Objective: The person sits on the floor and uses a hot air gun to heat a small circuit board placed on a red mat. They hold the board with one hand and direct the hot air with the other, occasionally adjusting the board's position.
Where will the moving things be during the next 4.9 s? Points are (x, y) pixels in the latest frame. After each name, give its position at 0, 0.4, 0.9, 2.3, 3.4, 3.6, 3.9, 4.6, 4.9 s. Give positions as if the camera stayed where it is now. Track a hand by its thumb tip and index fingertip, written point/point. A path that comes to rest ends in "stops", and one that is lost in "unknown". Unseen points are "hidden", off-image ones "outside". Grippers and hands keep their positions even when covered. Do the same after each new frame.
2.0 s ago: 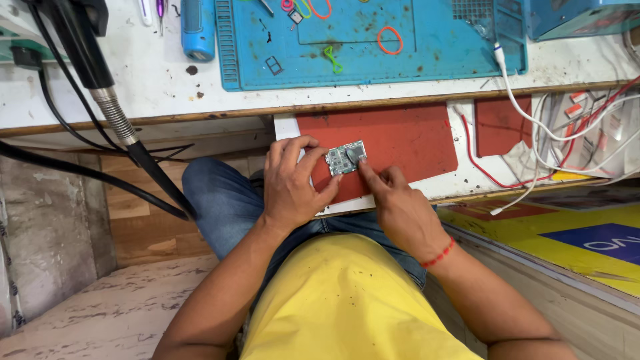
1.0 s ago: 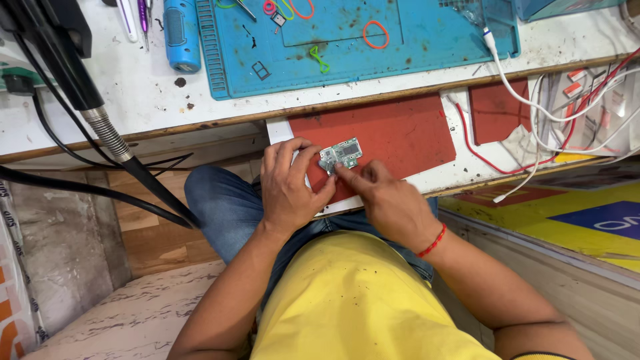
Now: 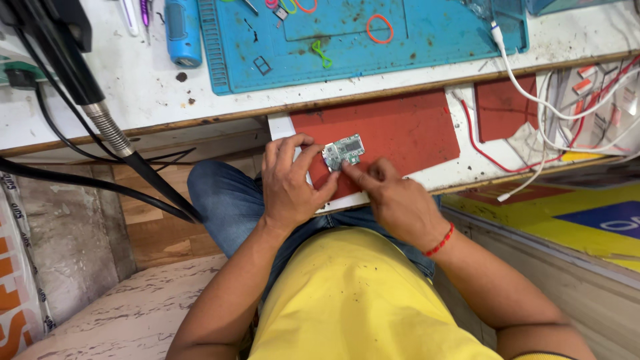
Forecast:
teal and purple toothbrush: (354, 174) (360, 159) (360, 158) (368, 150) (355, 172) (372, 148) (354, 175) (358, 175) (361, 175)
right hand: (377, 186)/(351, 157) (378, 179)/(352, 151) (380, 176)/(352, 150) (383, 171)/(359, 141) (372, 188)/(347, 160) (379, 179)/(356, 148) (372, 187)/(342, 161) (371, 188)/(346, 161) (376, 188)/(351, 164)

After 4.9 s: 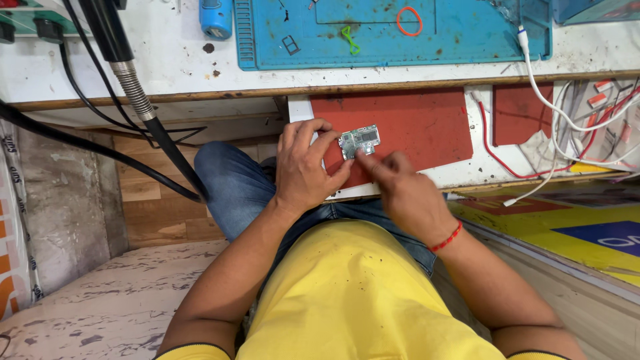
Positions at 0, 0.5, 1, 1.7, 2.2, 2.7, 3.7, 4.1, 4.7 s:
teal and purple toothbrush: (370, 165) (380, 161) (444, 132) (453, 150) stops
black hot air gun with hose: (107, 25) (107, 25) (107, 25) (359, 150) (317, 196) (291, 177) (290, 166) (286, 164) (305, 172)
left hand: (345, 163)/(335, 136) (345, 161)/(335, 137) (162, 72)/(91, 43) (308, 173)/(307, 140) (346, 196)/(341, 155) (316, 152)/(318, 142) (322, 154)/(325, 144) (319, 155)/(321, 142) (331, 158)/(327, 142)
right hand: (383, 179)/(361, 153) (391, 176)/(371, 148) (442, 137)/(451, 114) (370, 160)/(387, 122) (324, 195)/(344, 161) (380, 152)/(379, 126) (377, 148)/(368, 123) (379, 149)/(375, 122) (382, 147)/(377, 123)

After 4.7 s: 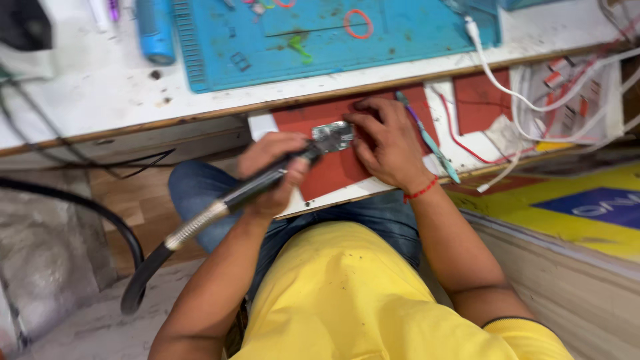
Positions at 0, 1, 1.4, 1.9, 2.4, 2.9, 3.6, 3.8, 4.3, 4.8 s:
black hot air gun with hose: (272, 176) (257, 168) (259, 173) (259, 170) (263, 168) (273, 177) (273, 176) (272, 177) (273, 175) (262, 171)

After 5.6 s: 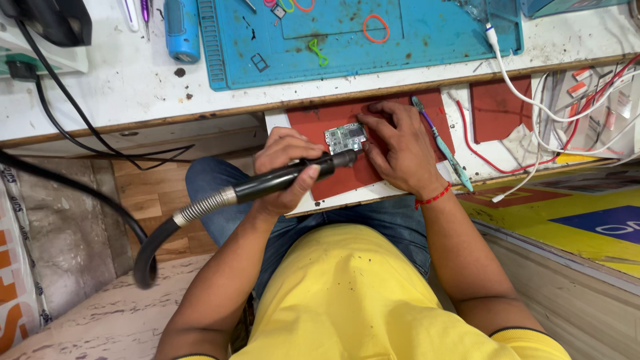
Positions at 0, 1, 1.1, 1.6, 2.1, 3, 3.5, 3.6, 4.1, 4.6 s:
black hot air gun with hose: (285, 178) (275, 168) (278, 177) (278, 172) (275, 164) (290, 174) (283, 171) (282, 172) (279, 173) (277, 168)

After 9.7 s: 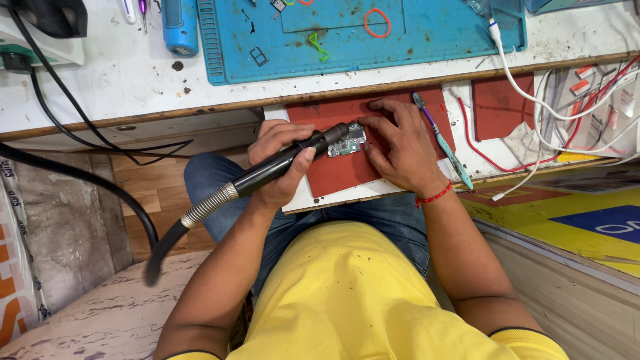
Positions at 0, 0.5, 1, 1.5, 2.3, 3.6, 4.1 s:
black hot air gun with hose: (282, 162) (283, 171) (285, 175) (275, 164) (283, 175) stops
right hand: (367, 145)/(363, 119) (366, 142)/(364, 119) (363, 149)/(357, 115) (364, 149)/(360, 115) (366, 143)/(361, 105) (364, 138)/(362, 108) (366, 139)/(361, 112)

